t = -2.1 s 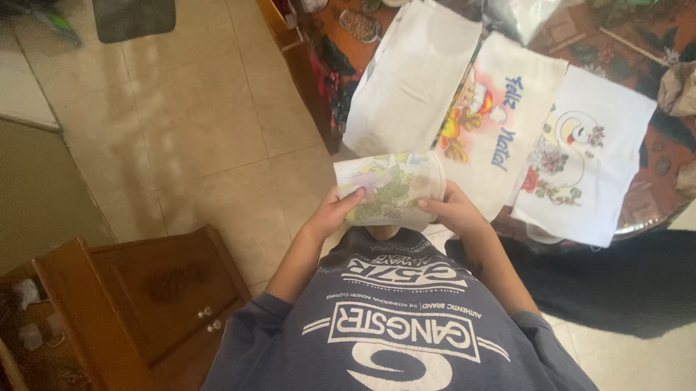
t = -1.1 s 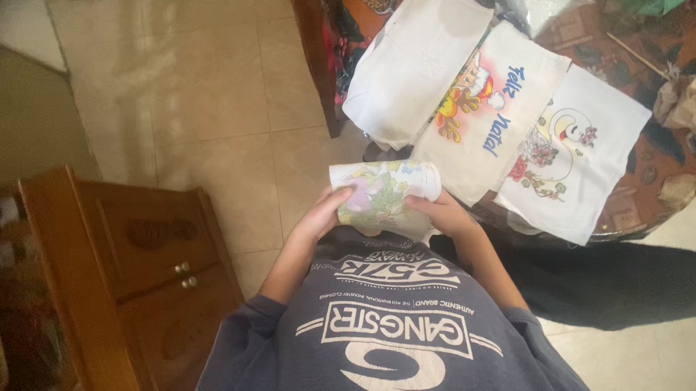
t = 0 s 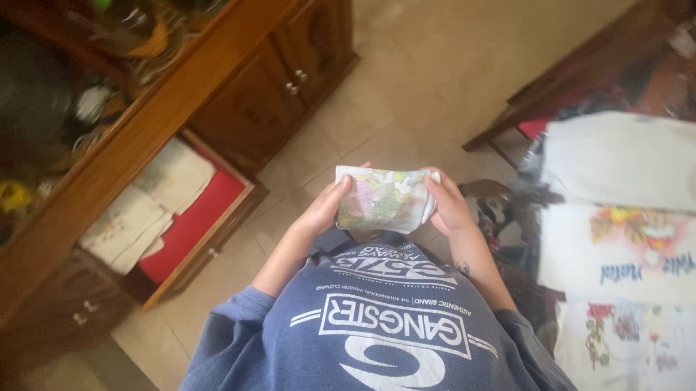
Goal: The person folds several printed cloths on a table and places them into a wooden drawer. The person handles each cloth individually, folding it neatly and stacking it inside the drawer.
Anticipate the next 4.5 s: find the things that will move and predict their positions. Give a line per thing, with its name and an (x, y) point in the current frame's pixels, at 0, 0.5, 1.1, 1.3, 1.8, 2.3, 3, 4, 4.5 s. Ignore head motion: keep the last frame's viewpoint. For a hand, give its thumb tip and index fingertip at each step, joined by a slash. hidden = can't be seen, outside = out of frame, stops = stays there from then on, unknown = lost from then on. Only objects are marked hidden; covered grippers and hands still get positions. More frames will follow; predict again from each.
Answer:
floral printed cloth: (385, 200) (280, 201) (193, 211) (180, 221) (146, 223) (145, 203) (179, 190) (181, 178) (180, 178)
left hand: (349, 174)/(370, 166) (243, 187)/(273, 173) (190, 237)/(198, 208) (185, 241)/(190, 214) (154, 239)/(151, 219) (157, 229)/(141, 213) (175, 206)/(175, 199) (175, 188)/(179, 186) (182, 195)/(172, 184)
right hand: (430, 179)/(420, 173) (321, 197)/(314, 180) (239, 190)/(232, 181) (217, 193)/(215, 180) (190, 210)/(181, 195) (183, 190)/(171, 177) (194, 170)/(194, 170) (195, 160)/(188, 150) (203, 165)/(198, 142)

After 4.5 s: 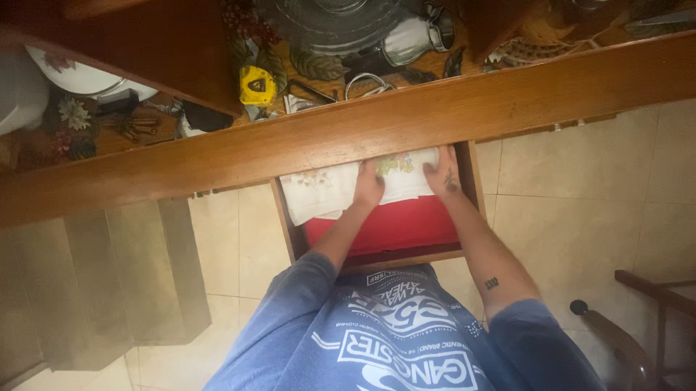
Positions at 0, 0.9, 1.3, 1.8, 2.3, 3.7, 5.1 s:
left hand: (379, 175)/(376, 156) (395, 211)/(388, 175) (396, 207)/(388, 179) (390, 236)/(385, 206) (435, 262)/(437, 226) outside outside
right hand: (425, 165)/(439, 136) (401, 199)/(403, 168) (402, 204)/(408, 172) (413, 249)/(421, 217) (463, 289)/(474, 260) outside outside

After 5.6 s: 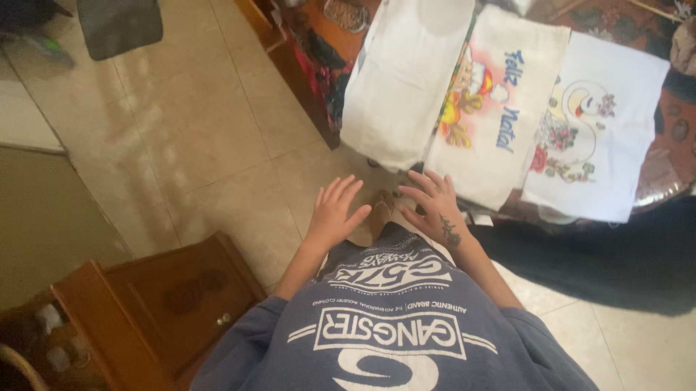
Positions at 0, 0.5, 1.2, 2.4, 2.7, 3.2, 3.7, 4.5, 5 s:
left hand: (368, 210)/(358, 183) (390, 169)/(380, 143) (403, 149)/(400, 121) (375, 96)/(368, 77) (379, 86)/(365, 67) (379, 82)/(376, 79) (378, 81)/(375, 77) (387, 82)/(389, 83) (383, 38)/outside
right hand: (403, 212)/(402, 191) (425, 164)/(422, 146) (438, 153)/(440, 134) (423, 126)/(429, 111) (427, 116)/(441, 98) (432, 112)/(449, 103) (442, 114)/(441, 113) (439, 103)/(440, 89) (469, 60)/(503, 34)

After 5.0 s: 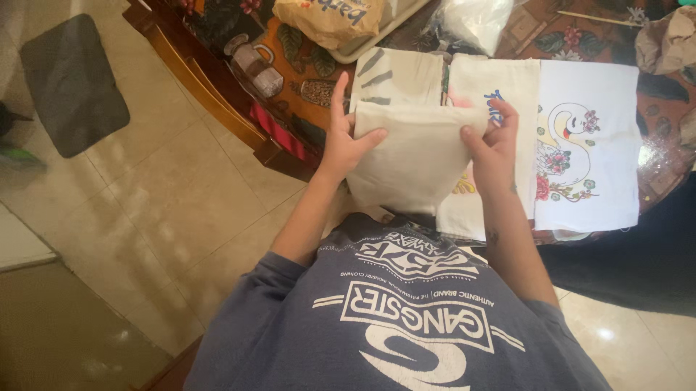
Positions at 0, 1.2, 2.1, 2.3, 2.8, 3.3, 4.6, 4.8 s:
plain white cloth: (413, 152) (388, 142) (370, 168) (377, 172) (395, 195) (369, 238) outside outside
left hand: (380, 135)/(353, 82) (344, 148)/(346, 127) (339, 171)/(334, 160) (345, 176)/(340, 166) (356, 205)/(350, 194) (346, 272)/(337, 258) outside outside
right hand: (465, 133)/(490, 102) (428, 155)/(440, 145) (407, 181)/(409, 174) (414, 178)/(419, 165) (424, 188)/(417, 179) (389, 203)/(380, 197) outside outside

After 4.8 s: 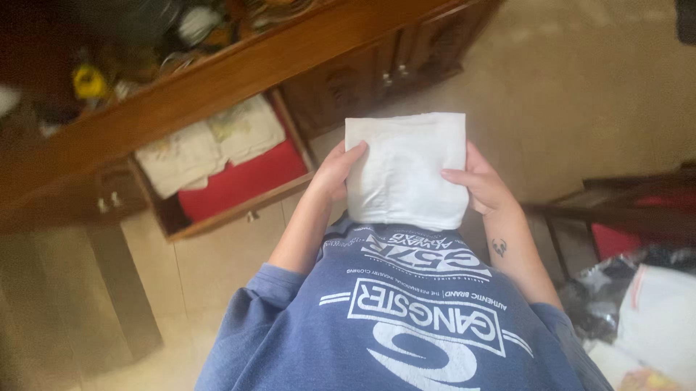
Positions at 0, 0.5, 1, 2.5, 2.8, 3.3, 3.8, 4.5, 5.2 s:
plain white cloth: (407, 171) (356, 177) (346, 205) (209, 200) (216, 199) (241, 164) (248, 140) (257, 136) (253, 133)
left hand: (366, 142)/(374, 136) (328, 196)/(307, 169) (329, 231)/(284, 214) (203, 219)/(192, 196) (209, 213)/(201, 191) (229, 173)/(229, 158) (235, 153)/(233, 136) (244, 152)/(240, 132) (238, 142)/(237, 124)
right hand: (444, 174)/(443, 137) (394, 173)/(376, 141) (379, 184)/(351, 153) (243, 183)/(238, 157) (249, 179)/(247, 162) (270, 135)/(268, 138) (276, 118)/(273, 118) (282, 116)/(280, 110) (275, 102)/(277, 96)

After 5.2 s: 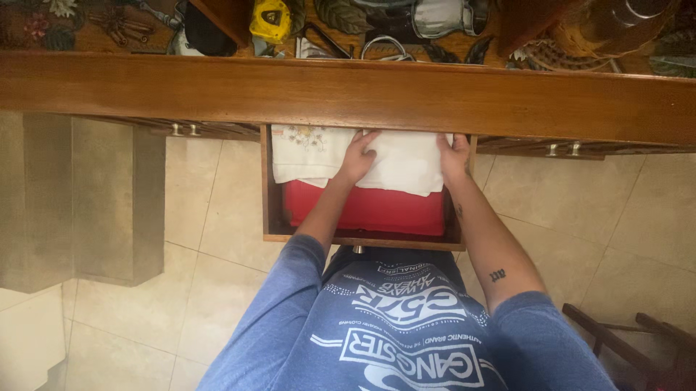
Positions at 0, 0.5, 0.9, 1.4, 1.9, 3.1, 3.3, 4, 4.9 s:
left hand: (372, 153)/(380, 132) (383, 168)/(380, 137) (386, 183)/(388, 155) (377, 191)/(383, 162) (371, 192)/(372, 164) (430, 272)/(439, 246) (470, 308)/(482, 285) outside outside
right hand: (440, 132)/(444, 125) (428, 151)/(449, 131) (407, 187)/(409, 160) (412, 191)/(413, 164) (418, 191)/(423, 164) (496, 302)/(515, 277) (530, 350)/(549, 328) outside outside

